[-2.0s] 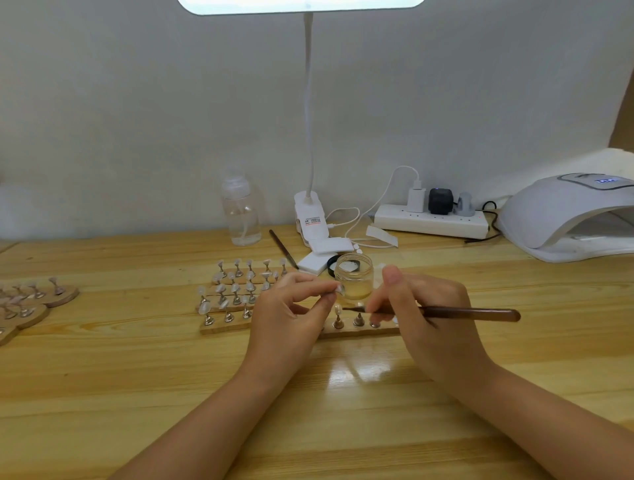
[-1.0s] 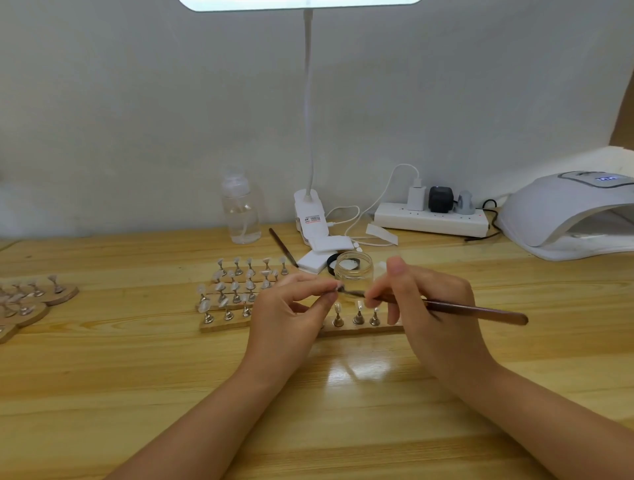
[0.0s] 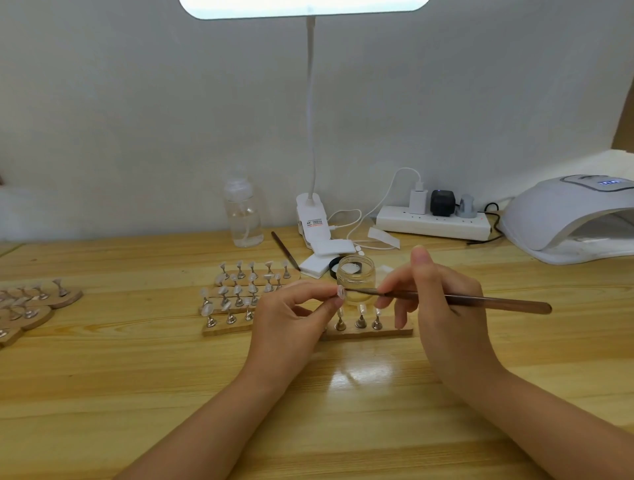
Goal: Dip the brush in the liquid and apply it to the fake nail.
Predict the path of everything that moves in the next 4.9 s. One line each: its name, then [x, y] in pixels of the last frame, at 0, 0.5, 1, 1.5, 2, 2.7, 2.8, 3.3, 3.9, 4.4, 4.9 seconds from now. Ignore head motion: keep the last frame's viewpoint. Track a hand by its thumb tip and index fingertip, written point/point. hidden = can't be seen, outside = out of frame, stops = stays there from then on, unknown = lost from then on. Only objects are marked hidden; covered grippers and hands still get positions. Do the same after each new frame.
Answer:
brown-handled nail brush: [448, 299] [453, 306] [438, 312] [450, 300] [422, 305] [399, 324] [400, 325] [446, 290] [446, 318] [481, 290] [446, 313]
fake nail on metal peg: [341, 292] [338, 299] [340, 298] [338, 295] [344, 291] [353, 296] [353, 296] [397, 272] [401, 320] [399, 314] [395, 310]
left hand: [345, 297]/[351, 289] [343, 298]/[344, 301] [342, 300]/[342, 303] [344, 297]/[344, 299] [353, 297]/[356, 286] [365, 310]/[367, 296] [366, 309]/[366, 293] [363, 317]/[349, 266] [363, 327]/[350, 276] [353, 332]/[353, 290] [353, 327]/[352, 310]
right hand: [412, 248]/[375, 290] [420, 254]/[377, 289] [397, 264]/[365, 302] [379, 263]/[375, 286] [381, 270]/[365, 261] [353, 303]/[355, 285] [349, 303]/[355, 285] [392, 270]/[400, 253] [395, 309]/[398, 298] [432, 249]/[408, 285] [407, 277]/[370, 306]

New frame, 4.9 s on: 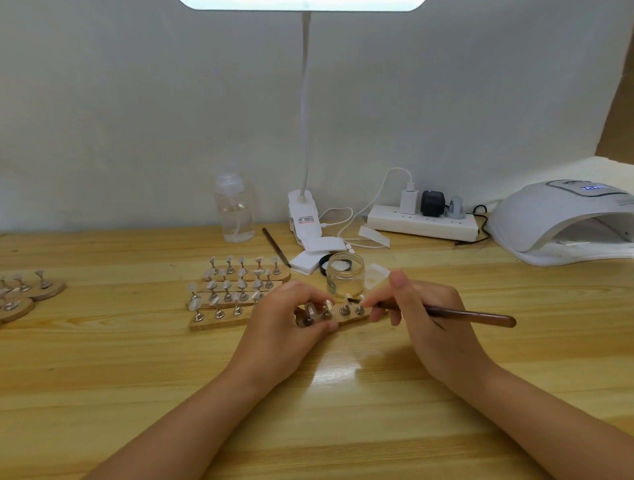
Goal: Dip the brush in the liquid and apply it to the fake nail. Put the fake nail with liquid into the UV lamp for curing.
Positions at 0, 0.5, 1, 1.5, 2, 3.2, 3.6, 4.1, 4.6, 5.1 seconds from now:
brown-handled nail brush: [432, 311] [448, 304] [447, 302] [460, 294] [429, 316] [400, 328] [444, 302] [398, 314] stops
fake nail on metal peg: [382, 307] [378, 303] [378, 303] [377, 301] hidden hidden [379, 300] [376, 299] [374, 298] [432, 282]
wooden nail holder strip: [343, 316] [344, 315] [343, 314] [342, 313] [342, 314] [322, 317] [344, 313] [343, 313] [343, 313] [398, 295]
left hand: [341, 324]/[340, 306] [338, 323]/[339, 308] [337, 323]/[338, 309] [337, 322]/[335, 309] [337, 324]/[336, 309] [341, 320]/[338, 309] [340, 323]/[338, 308] [345, 327]/[333, 279] [334, 323]/[339, 284] [380, 310]/[393, 257]
right hand: [395, 274]/[358, 303] [417, 263]/[374, 298] [409, 263]/[375, 300] [433, 255]/[391, 297] [390, 274]/[349, 298] [349, 288]/[318, 314] [401, 252]/[372, 250] [395, 287]/[374, 276] [397, 287]/[380, 276] [465, 264]/[442, 252]

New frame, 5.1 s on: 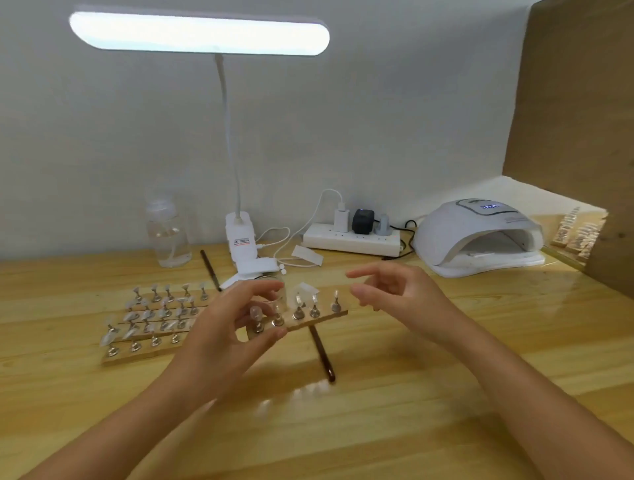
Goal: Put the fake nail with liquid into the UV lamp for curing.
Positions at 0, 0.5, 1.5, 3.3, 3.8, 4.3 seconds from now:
fake nail on metal peg: [336, 303] [466, 274] [526, 262] hidden hidden hidden
wooden nail holder strip: [298, 319] [432, 277] [506, 254] hidden hidden hidden
left hand: [286, 333]/[291, 285] [417, 285]/[426, 234] [468, 288]/[457, 244] [436, 269]/[443, 245] unknown
right hand: [348, 289]/[339, 276] [458, 284]/[452, 265] [516, 259]/[522, 253] [488, 201]/[480, 181] unknown

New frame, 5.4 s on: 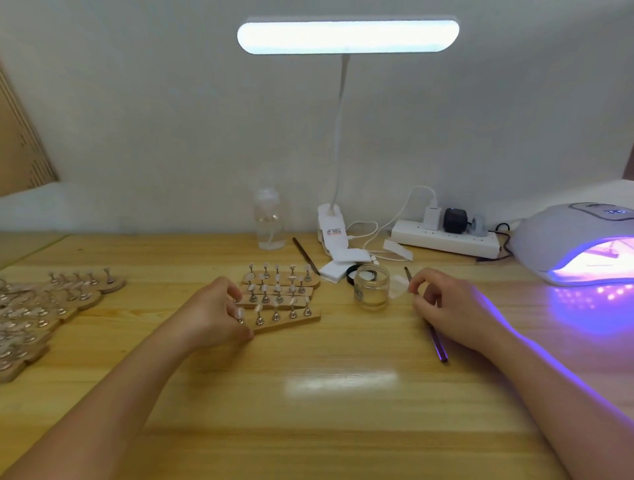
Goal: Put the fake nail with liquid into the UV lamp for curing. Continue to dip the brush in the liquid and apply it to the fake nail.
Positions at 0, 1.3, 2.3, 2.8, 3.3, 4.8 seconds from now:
brown-handled nail brush: [429, 319] [489, 269] [392, 251] [425, 236] [447, 240] [421, 326]
wooden nail holder strip: [276, 322] [388, 322] [379, 320] stops
fake nail on metal peg: [241, 317] [349, 312] [349, 307] stops
left hand: [257, 336]/[245, 300] [365, 324]/[358, 299] [355, 312]/[360, 305] [349, 309]/[355, 304] stops
right hand: [409, 295]/[407, 294] [501, 241]/[459, 244] [356, 246]/[381, 259] [395, 217]/[411, 241] [423, 213]/[430, 243] [376, 292]/[366, 315]

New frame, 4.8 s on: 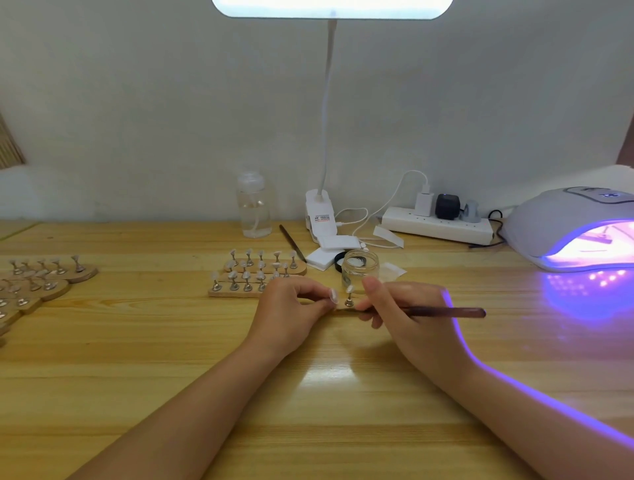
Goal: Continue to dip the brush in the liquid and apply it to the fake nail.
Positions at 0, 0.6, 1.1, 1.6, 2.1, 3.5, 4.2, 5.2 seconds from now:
right hand: [363, 275]/[352, 301] [376, 262]/[352, 283] [380, 270]/[353, 287] [368, 266]/[353, 298] [366, 274]/[352, 301] [370, 268]/[350, 290] [369, 270]/[350, 299] [363, 273]/[348, 297]

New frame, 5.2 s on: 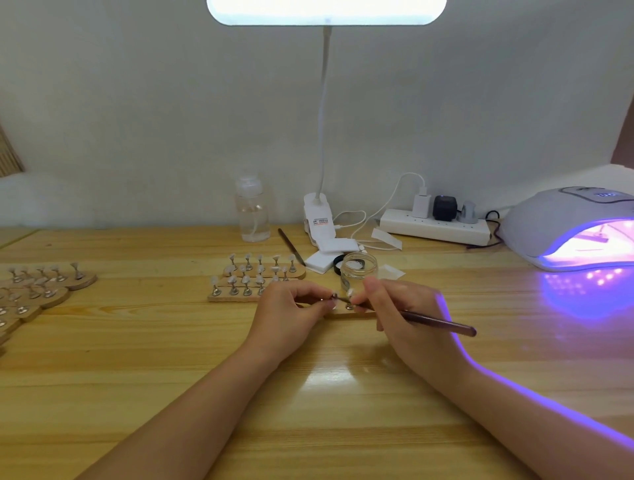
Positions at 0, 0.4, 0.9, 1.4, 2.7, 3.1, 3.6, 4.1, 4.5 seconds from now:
right hand: [361, 276]/[347, 300] [373, 272]/[352, 296] [381, 271]/[355, 291] [365, 275]/[347, 296] stops

